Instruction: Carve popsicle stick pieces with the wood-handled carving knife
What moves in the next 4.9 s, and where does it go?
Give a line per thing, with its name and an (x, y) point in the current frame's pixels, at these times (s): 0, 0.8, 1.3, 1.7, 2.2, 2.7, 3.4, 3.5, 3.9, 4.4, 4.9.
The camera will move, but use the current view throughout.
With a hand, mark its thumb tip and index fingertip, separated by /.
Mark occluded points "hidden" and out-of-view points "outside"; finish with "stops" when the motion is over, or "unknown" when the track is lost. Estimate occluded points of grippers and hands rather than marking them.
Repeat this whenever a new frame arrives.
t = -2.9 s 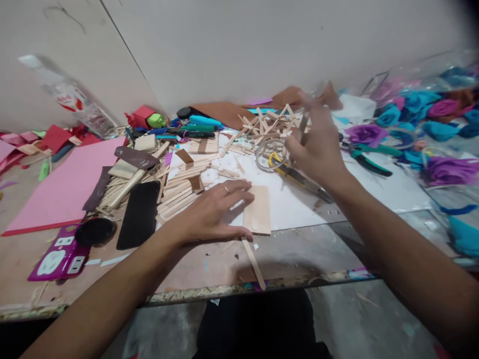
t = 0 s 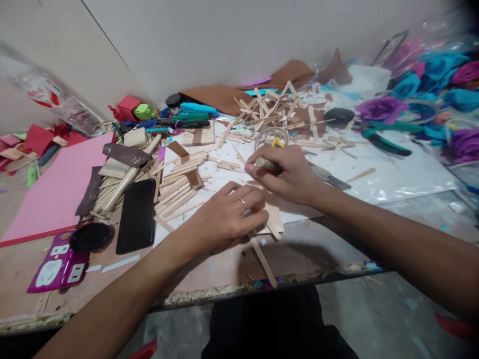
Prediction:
wood-handled carving knife: (265, 165) (303, 147) (297, 155) (281, 165) (267, 168) (273, 164) (264, 172) (262, 169) (267, 171) (273, 176) (276, 157)
short popsicle stick piece: (272, 229) (263, 192) (260, 194) (255, 196) (253, 196) (255, 196) (254, 200) stops
left hand: (256, 219)/(262, 218) (277, 245)/(269, 195) (279, 241)/(265, 187) (277, 228)/(264, 188) (274, 225)/(266, 192) (274, 227)/(265, 187) (274, 225)/(264, 192) (273, 224)/(264, 193) (273, 226)/(266, 197) (273, 225)/(264, 199) (274, 224)/(267, 192)
right hand: (251, 170)/(257, 177) (388, 49)/(309, 167) (349, 78)/(305, 176) (314, 113)/(290, 184) (258, 137)/(277, 180) (277, 121)/(283, 178) (249, 139)/(277, 187) (252, 144)/(275, 188) (267, 144)/(275, 189) (260, 155)/(274, 193) (300, 94)/(285, 173)

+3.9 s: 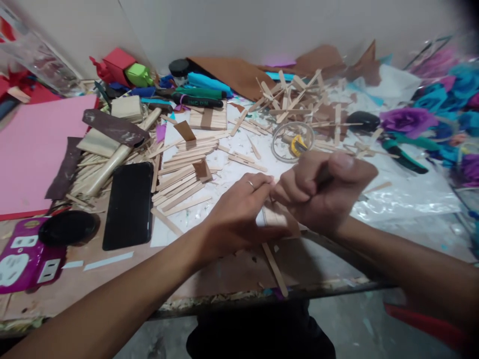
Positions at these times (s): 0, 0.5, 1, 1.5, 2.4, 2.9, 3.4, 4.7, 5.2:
wood-handled carving knife: (320, 177) (326, 185) (335, 161) (339, 170) (345, 185) (349, 190) (348, 177) (339, 180) (341, 180)
short popsicle stick piece: (269, 201) (270, 202) (270, 202) (267, 198) (261, 190) (261, 190) hidden hidden (283, 203)
left hand: (290, 231)/(283, 198) (289, 230)/(280, 200) (291, 230)/(285, 193) (291, 227)/(281, 205) (256, 204)/(250, 195) (242, 239)/(242, 240) (246, 199)/(244, 192) (245, 191)/(241, 196) (276, 203)/(269, 211)
right hand: (339, 145)/(321, 199) (325, 158)/(313, 202) (417, 81)/(335, 182) unknown

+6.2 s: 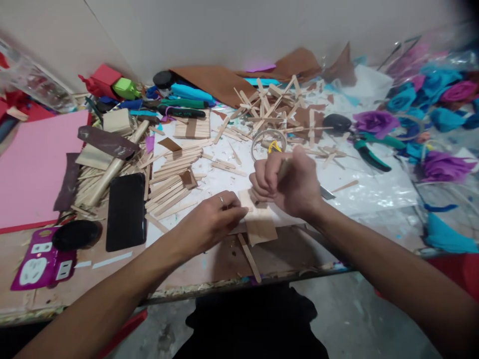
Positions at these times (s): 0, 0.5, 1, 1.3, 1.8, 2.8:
wood-handled carving knife: (282, 173) (282, 174) (278, 191) (281, 187) (277, 202) (269, 217)
short popsicle stick piece: (253, 210) (250, 213) (249, 215) (250, 214) (248, 216) (244, 219)
right hand: (298, 142)/(281, 189) (296, 142)/(286, 192) (285, 169)/(284, 202) (289, 166)/(290, 200) (276, 182)/(286, 216) (266, 207)/(280, 226)

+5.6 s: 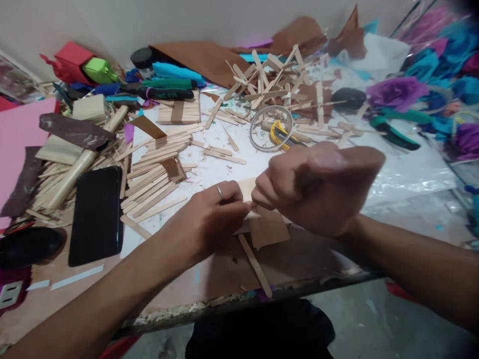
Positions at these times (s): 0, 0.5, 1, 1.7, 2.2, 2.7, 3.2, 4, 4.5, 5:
wood-handled carving knife: (304, 182) (300, 191) (293, 187) (377, 166) (303, 179) (317, 170) (324, 159) (298, 179) (325, 165) (323, 173)
short popsicle stick piece: hidden (249, 209) (255, 219) (258, 209) (246, 203) (248, 204) (251, 206) (249, 207) (250, 209) (258, 210)
right hand: (271, 145)/(316, 200) (281, 161)/(310, 210) (281, 159)/(300, 207) unknown

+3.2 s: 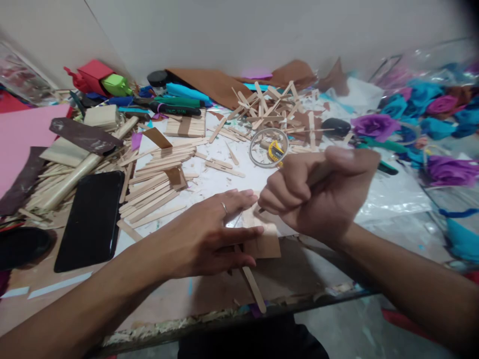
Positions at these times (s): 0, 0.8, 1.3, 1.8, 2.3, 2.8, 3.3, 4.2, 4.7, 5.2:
wood-handled carving knife: (314, 177) (293, 191) (314, 181) (313, 187) (311, 186) (300, 193) (296, 198) (294, 204) (294, 208) hidden
short popsicle stick piece: (251, 214) (249, 216) (250, 218) (258, 218) (254, 218) (252, 218) (252, 220) (248, 226) (251, 228) hidden
left hand: (251, 263)/(270, 236) (254, 268)/(269, 243) (255, 266)/(253, 244) (256, 222)/(246, 231) (252, 223)/(247, 232) (249, 223)/(243, 234) (251, 225)/(249, 226) (251, 224)/(248, 225) (255, 228)/(255, 222) (246, 237)/(244, 239)
right hand: (353, 111)/(319, 196) (280, 168)/(302, 214) (309, 136)/(328, 206) (288, 157)/(323, 208) (294, 155)/(324, 206) (274, 182)/(315, 214) (274, 191)/(314, 216) unknown

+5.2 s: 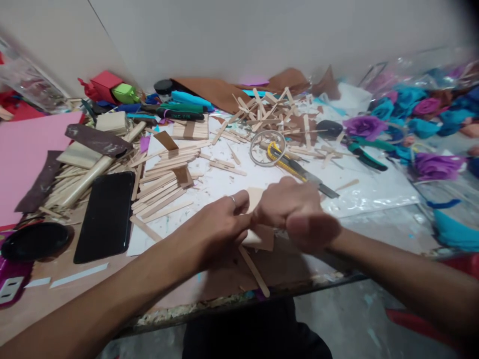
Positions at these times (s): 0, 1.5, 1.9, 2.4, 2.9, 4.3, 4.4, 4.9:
wood-handled carving knife: hidden (318, 176) (308, 185) (322, 167) (313, 168) (297, 180) stops
left hand: (249, 227)/(247, 230) (253, 225)/(250, 227) (257, 211)/(239, 227) (255, 219)/(242, 226) (257, 211)/(242, 225) (247, 221)/(259, 223) (249, 222)/(260, 223) (250, 228)/(255, 232)

